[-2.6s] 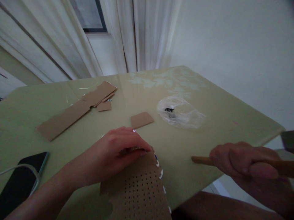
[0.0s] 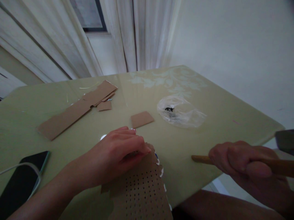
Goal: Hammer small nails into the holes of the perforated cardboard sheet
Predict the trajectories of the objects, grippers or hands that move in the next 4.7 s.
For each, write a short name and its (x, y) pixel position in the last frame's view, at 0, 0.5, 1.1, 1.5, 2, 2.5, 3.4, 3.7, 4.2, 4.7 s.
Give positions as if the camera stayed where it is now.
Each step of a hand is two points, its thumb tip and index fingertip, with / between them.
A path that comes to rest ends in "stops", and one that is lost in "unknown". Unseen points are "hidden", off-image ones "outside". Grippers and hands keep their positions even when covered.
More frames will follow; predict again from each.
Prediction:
wooden-handled hammer: (266, 166) (264, 165) (264, 166) (264, 166) (263, 167) (225, 161) (172, 152) (173, 151) (171, 157) (176, 151)
perforated cardboard sheet: (139, 188) (140, 189) (139, 189) (139, 189) (139, 189) (140, 196) (140, 212) stops
left hand: (143, 151)/(146, 158) (145, 152)/(151, 155) (147, 153)/(151, 156) (147, 153)/(151, 157) (148, 152)/(149, 158) (145, 149)/(152, 148) (149, 153)/(149, 153) stops
right hand: (269, 170)/(249, 177) (266, 171)/(247, 176) (257, 166)/(246, 176) stops

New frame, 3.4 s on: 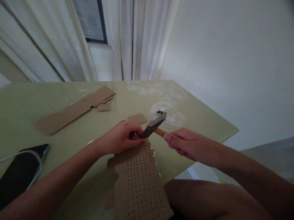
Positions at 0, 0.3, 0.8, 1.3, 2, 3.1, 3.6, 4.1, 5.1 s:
wooden-handled hammer: (162, 133) (162, 132) (161, 134) (164, 130) (166, 132) (156, 139) (156, 139) (164, 130) (156, 137)
left hand: (145, 140)/(144, 142) (144, 141)/(144, 141) (144, 141)/(144, 142) (144, 141)/(145, 141) (142, 142)/(144, 141) (144, 158)/(142, 142) (144, 158)/(139, 144) (147, 141)/(141, 141) (137, 135)/(131, 139)
right hand: (164, 134)/(178, 149) (163, 133)/(178, 149) (160, 136)/(177, 152) (161, 133)/(177, 151) (163, 134)/(178, 150) (155, 138)/(172, 154) (153, 140)/(168, 155) (160, 129)/(169, 142) (156, 137)/(171, 152)

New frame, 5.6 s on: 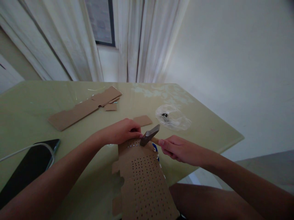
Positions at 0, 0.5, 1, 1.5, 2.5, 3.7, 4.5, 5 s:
wooden-handled hammer: (157, 141) (151, 144) (144, 144) (162, 144) (147, 145) (163, 122) (157, 130) (158, 130)
perforated cardboard sheet: (144, 182) (144, 181) (145, 181) (145, 182) (145, 182) (145, 179) (144, 174) (144, 171)
left hand: (143, 135)/(137, 140) (141, 135)/(136, 140) (141, 136)/(136, 140) (144, 136)/(137, 141) (141, 135)/(137, 141) (146, 140)/(139, 141) (124, 132)/(128, 128) (133, 141)/(131, 142)
right hand: (157, 139)/(172, 156) (150, 143)/(167, 158) (143, 144)/(159, 159) (161, 143)/(177, 156) (146, 146)/(165, 157) (162, 120)/(167, 135) (147, 123)/(150, 122) (147, 123)/(150, 123)

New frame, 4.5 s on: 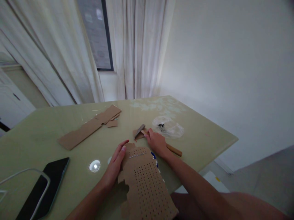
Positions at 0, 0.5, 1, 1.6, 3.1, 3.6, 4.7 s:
perforated cardboard sheet: (145, 182) (145, 180) (143, 175) (145, 175) (139, 178) (140, 176) (137, 165)
left hand: (125, 144)/(128, 141) (133, 152)/(132, 153) (134, 153)/(135, 156) (136, 154)/(135, 155) (124, 147)/(131, 151) (131, 148)/(128, 147) (119, 144)/(130, 149)
right hand: (145, 134)/(148, 133) (146, 135)/(148, 134) (147, 135)/(149, 134) (147, 133)/(149, 134) (137, 149)/(140, 148) (133, 150)/(140, 144) (135, 145)/(141, 144)

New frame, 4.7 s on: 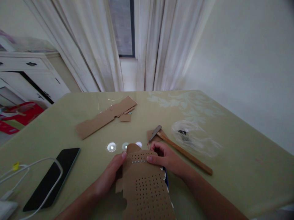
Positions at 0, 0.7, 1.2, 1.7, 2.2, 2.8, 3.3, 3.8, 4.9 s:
perforated cardboard sheet: (145, 186) (148, 185) (152, 184) (159, 184) (151, 183) (149, 177) (151, 175) (147, 175) (146, 180)
left hand: (127, 150)/(140, 157) (128, 150)/(136, 156) (137, 165)/(136, 164) (138, 168)/(138, 166) (135, 168)/(134, 160) (129, 160)/(127, 156) (128, 158)/(130, 158) (126, 158)/(128, 156) (115, 163)/(121, 165)
right hand: (146, 160)/(154, 155) (150, 154)/(156, 155) (153, 147)/(156, 153) (156, 143)/(157, 150) (158, 148)/(157, 153) (130, 147)/(136, 143) (131, 148)/(131, 144) (129, 154)/(134, 150) (133, 149)/(144, 153)

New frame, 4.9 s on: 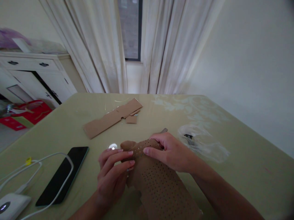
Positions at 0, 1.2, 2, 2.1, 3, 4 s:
perforated cardboard sheet: (157, 182) (164, 175) (155, 180) (154, 179) (153, 185) (149, 184)
left hand: (126, 163)/(132, 165) (119, 145)/(121, 143) unknown
right hand: (143, 150)/(154, 155) (151, 145)/(152, 143) (141, 161)/(143, 151) (141, 160)/(144, 151) (137, 164)/(147, 157) (141, 152)/(154, 156)

